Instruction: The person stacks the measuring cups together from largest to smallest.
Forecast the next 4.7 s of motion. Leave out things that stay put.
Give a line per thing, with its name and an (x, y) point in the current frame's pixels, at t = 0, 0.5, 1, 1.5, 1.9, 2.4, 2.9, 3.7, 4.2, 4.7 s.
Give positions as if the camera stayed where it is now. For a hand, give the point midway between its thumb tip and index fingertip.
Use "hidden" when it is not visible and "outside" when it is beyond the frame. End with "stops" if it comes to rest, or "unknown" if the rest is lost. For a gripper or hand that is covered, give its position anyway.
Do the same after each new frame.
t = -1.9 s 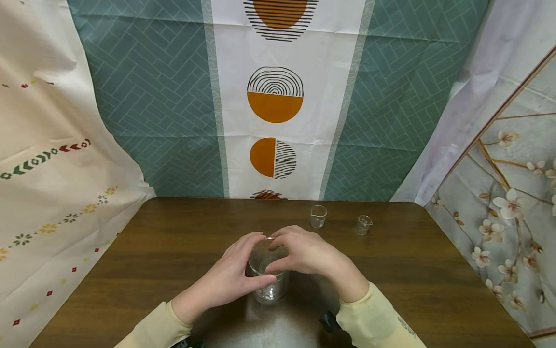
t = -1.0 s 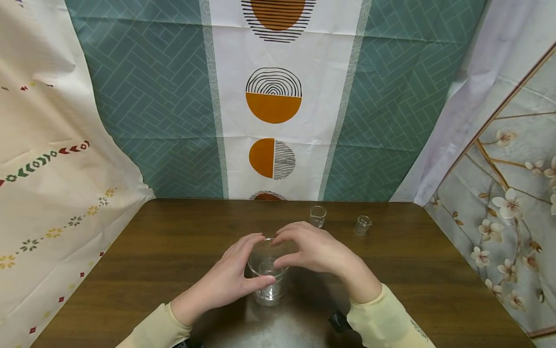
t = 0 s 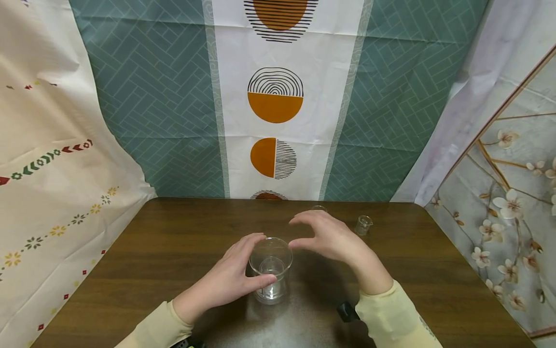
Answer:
right hand: (288, 235) (291, 228) (294, 222) (296, 221) unknown

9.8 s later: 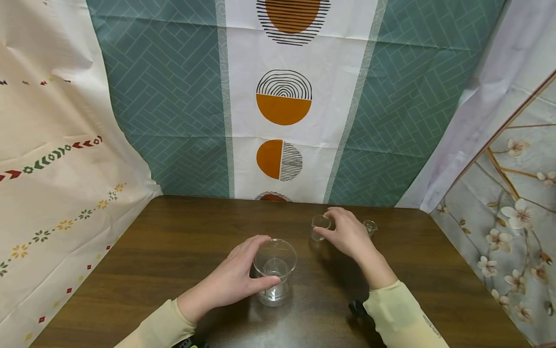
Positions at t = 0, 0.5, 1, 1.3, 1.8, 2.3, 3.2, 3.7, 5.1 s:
small clear glass measuring cup: (320, 227) (318, 229) (316, 231) (314, 232) (311, 235) (309, 236) (303, 240) stops
right hand: (318, 223) (317, 224) (314, 226) (311, 228) (308, 231) (307, 232) (300, 237) stops

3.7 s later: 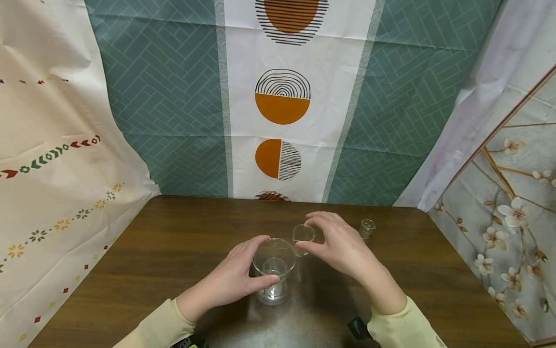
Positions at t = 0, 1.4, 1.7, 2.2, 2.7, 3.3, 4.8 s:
small clear glass measuring cup: (302, 240) (304, 236) (299, 239) (293, 242) (286, 245) (284, 253) (282, 256)

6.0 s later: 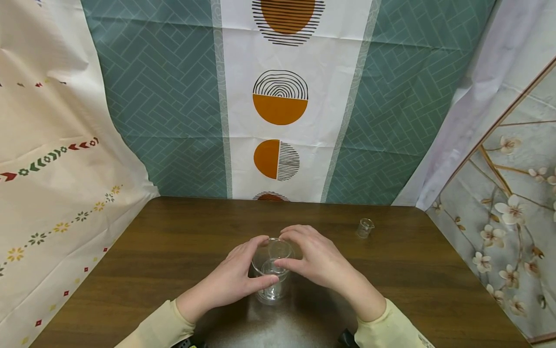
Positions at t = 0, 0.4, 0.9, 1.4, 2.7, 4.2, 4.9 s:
small clear glass measuring cup: (278, 256) (275, 257) (273, 259) (272, 263) (271, 270) (271, 276) (271, 276)
right hand: (274, 253) (271, 253) (268, 256) (268, 262) (269, 268) (267, 266) (272, 259)

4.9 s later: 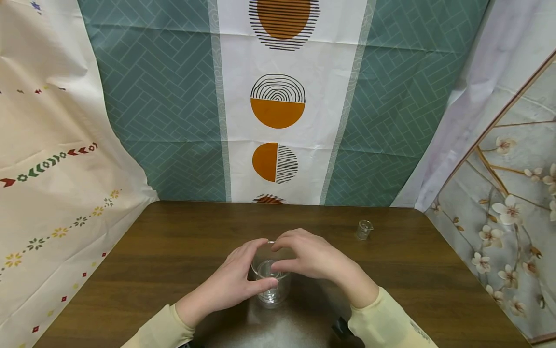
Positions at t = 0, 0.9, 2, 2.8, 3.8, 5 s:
right hand: (270, 261) (275, 255) (288, 244) (289, 244) (289, 247) (297, 231)

